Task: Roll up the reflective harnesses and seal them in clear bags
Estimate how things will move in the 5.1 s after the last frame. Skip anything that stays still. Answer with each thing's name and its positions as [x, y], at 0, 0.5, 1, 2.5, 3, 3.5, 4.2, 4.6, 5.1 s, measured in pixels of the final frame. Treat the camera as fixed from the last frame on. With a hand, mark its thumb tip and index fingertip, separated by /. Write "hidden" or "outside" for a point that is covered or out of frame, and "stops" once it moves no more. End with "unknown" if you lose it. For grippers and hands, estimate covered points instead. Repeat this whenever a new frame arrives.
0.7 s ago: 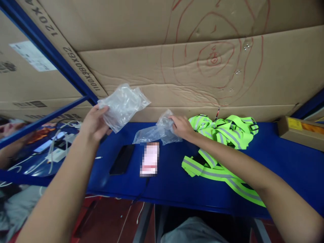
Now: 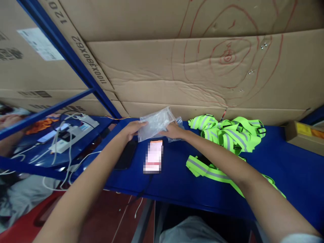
clear plastic bag: [156, 124] [155, 123] [157, 117] [177, 131] [168, 123] [162, 120] [164, 125] [163, 126] [164, 122]
left hand: [152, 125]/[148, 124] [152, 121]/[153, 120] [152, 117]/[153, 116] [181, 120]/[180, 113] [162, 116]/[159, 116] [150, 113]/[149, 113] [154, 134]/[159, 122] [155, 134]/[161, 121] [161, 132]/[165, 122]
right hand: [158, 135]/[156, 128] [162, 119]/[161, 117] [168, 115]/[169, 117] [184, 139]/[185, 125] [175, 136]/[173, 127] [165, 135]/[163, 127] [178, 119]/[178, 117] [174, 126]/[174, 127] [166, 135]/[162, 123]

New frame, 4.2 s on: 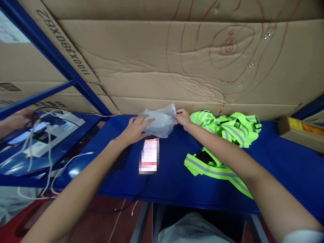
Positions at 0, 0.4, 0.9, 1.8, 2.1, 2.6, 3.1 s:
neon green reflective harness: [215, 169] [215, 169] [215, 169] [215, 169] [215, 169] [240, 175] [240, 171]
left hand: [149, 132]/[154, 119] [149, 132]/[156, 118] [156, 129]/[160, 118] [155, 124]/[155, 116] [190, 170]/[192, 151] [198, 158]/[199, 155] [210, 152]/[211, 135]
right hand: [174, 116]/[174, 113] [170, 123]/[171, 124] [161, 133]/[157, 120] [190, 130]/[185, 120] [237, 179]/[237, 159] [269, 173]/[270, 161] [224, 138]/[223, 133]

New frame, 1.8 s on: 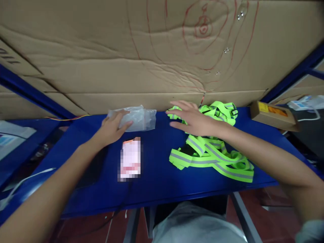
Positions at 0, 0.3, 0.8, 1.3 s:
neon green reflective harness: [210, 157] [210, 157] [223, 166] [223, 161]
left hand: [132, 123]/[131, 114] [174, 168]/[175, 147] [183, 153]/[183, 150] [194, 146]/[193, 128]
right hand: [170, 126]/[165, 116] [219, 166]/[219, 147] [245, 156]/[246, 145] [206, 129]/[204, 124]

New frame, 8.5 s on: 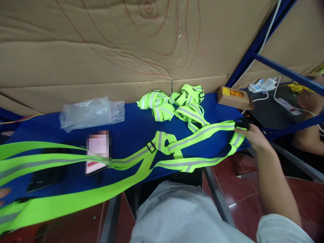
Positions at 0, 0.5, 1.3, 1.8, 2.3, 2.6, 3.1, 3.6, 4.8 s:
neon green reflective harness: [157, 154] [157, 158] [170, 152] [169, 151] [168, 155] [166, 157] [166, 157] [165, 155] [161, 129]
right hand: [234, 129]/[235, 125] [253, 136]/[254, 132] [181, 148]/[176, 125] [179, 147]/[178, 125] [177, 150]/[168, 139] [182, 152]/[164, 140] [181, 150]/[161, 136] [183, 150]/[163, 134] [177, 75]/[156, 74]

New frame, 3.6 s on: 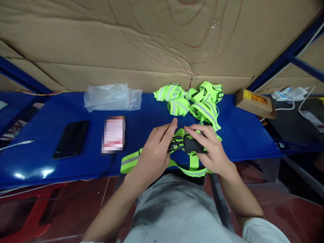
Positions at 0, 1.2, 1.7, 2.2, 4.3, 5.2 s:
neon green reflective harness: [181, 150] [186, 123] [182, 108] [177, 123] [172, 117] [172, 127]
left hand: [161, 149]/[181, 120] [188, 72]/[185, 70] [177, 55]/[185, 55] [171, 83]/[169, 89] [172, 107]/[184, 108] [172, 110]/[178, 105]
right hand: [198, 148]/[183, 128] [220, 67]/[190, 66] [200, 36]/[180, 52] [178, 90]/[177, 90] [167, 90]/[165, 82] [172, 113]/[165, 97]

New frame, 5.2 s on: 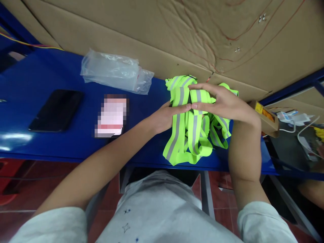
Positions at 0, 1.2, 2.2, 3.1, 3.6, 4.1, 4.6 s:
neon green reflective harness: [187, 125] [183, 110] [182, 104] [172, 98] [167, 95] [163, 88] [178, 110]
left hand: [194, 106]/[198, 102] [194, 104]/[196, 101] [183, 84]/[193, 91] [186, 102]/[185, 98] [182, 97]/[181, 94] [172, 92]/[171, 90] [193, 108]/[192, 106]
right hand: [193, 110]/[187, 89] [190, 102]/[186, 98] [191, 112]/[187, 81] [195, 112]/[188, 112] [185, 120]/[185, 107] [184, 117]/[180, 115] [207, 115]/[212, 77]

